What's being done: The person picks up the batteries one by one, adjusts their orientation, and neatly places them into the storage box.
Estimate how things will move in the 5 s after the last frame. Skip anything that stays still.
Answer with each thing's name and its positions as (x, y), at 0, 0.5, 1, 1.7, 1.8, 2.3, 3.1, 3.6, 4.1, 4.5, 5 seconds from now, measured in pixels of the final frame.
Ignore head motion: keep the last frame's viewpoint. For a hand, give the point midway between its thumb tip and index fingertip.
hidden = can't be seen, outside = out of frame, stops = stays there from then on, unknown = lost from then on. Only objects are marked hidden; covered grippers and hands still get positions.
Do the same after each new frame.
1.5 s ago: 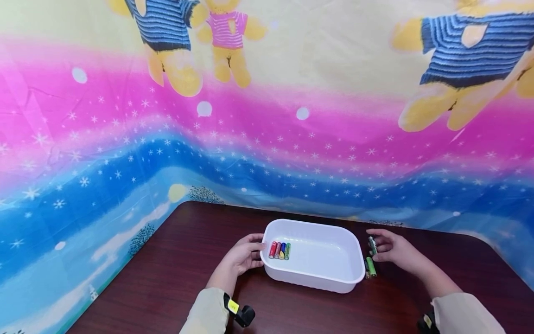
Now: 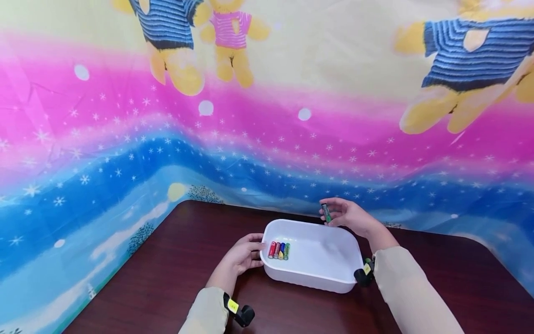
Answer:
dark green and silver battery: (326, 213) (324, 213) (318, 213) (305, 228) (304, 232) (298, 246) (292, 251) stops
right hand: (327, 213) (324, 213) (319, 214) (307, 230) (305, 234) (298, 248) (287, 251) (293, 228) (366, 243) (368, 270) (369, 274)

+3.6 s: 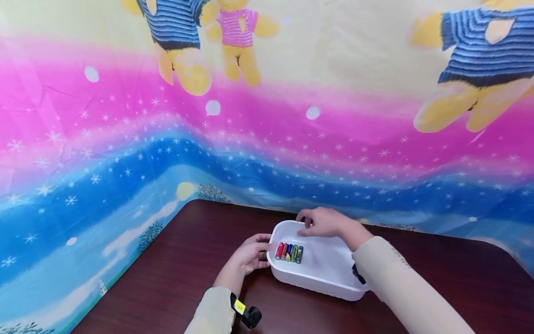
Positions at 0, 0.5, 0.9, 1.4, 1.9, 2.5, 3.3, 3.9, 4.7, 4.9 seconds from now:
black and gold battery: hidden hidden hidden hidden (383, 265) (383, 228) (369, 216) (341, 215) (322, 215) (319, 218)
right hand: (301, 230) (376, 246) (379, 275) (379, 279) (381, 270) (384, 230) (369, 216) (343, 214) (323, 215) (319, 219)

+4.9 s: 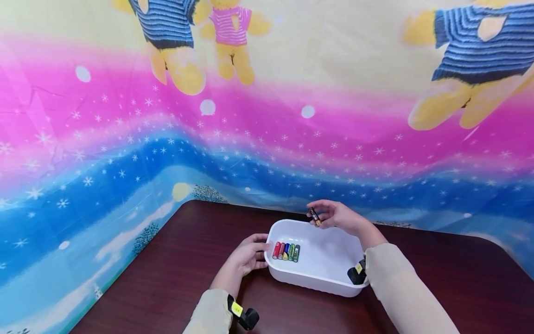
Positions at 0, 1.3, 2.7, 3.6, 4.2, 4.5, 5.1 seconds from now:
black and gold battery: (315, 217) (303, 253) stops
black and blue battery: hidden hidden hidden (375, 243) (371, 221) (359, 214) (331, 207)
right hand: (316, 217) (305, 257) (369, 267) (376, 247) (373, 219) (361, 213) (333, 206)

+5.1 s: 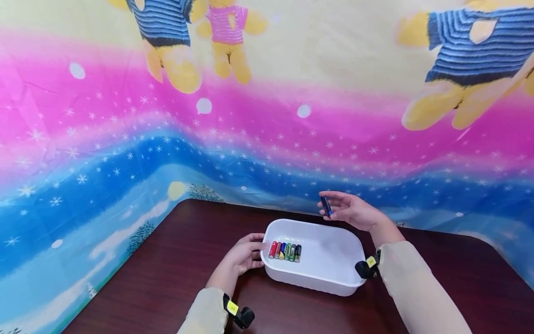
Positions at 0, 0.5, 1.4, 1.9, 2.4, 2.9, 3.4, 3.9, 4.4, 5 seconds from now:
black and blue battery: (326, 206) (313, 233) (304, 249) (302, 252) stops
light green battery: (371, 266) (371, 266) (371, 266) (371, 266) (371, 266) (371, 266) (371, 266) (372, 262) (365, 221) (339, 209)
right hand: (328, 205) (315, 234) (307, 258) (304, 255) (333, 222) (371, 247) (374, 268) (375, 263) (366, 222) (340, 210)

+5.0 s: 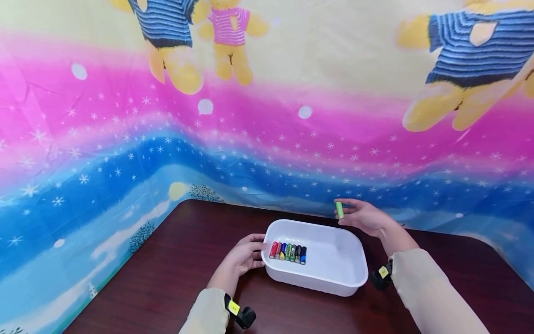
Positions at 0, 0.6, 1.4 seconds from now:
light green battery: (340, 210) (322, 211) (314, 246)
right hand: (340, 211) (324, 212) (315, 248)

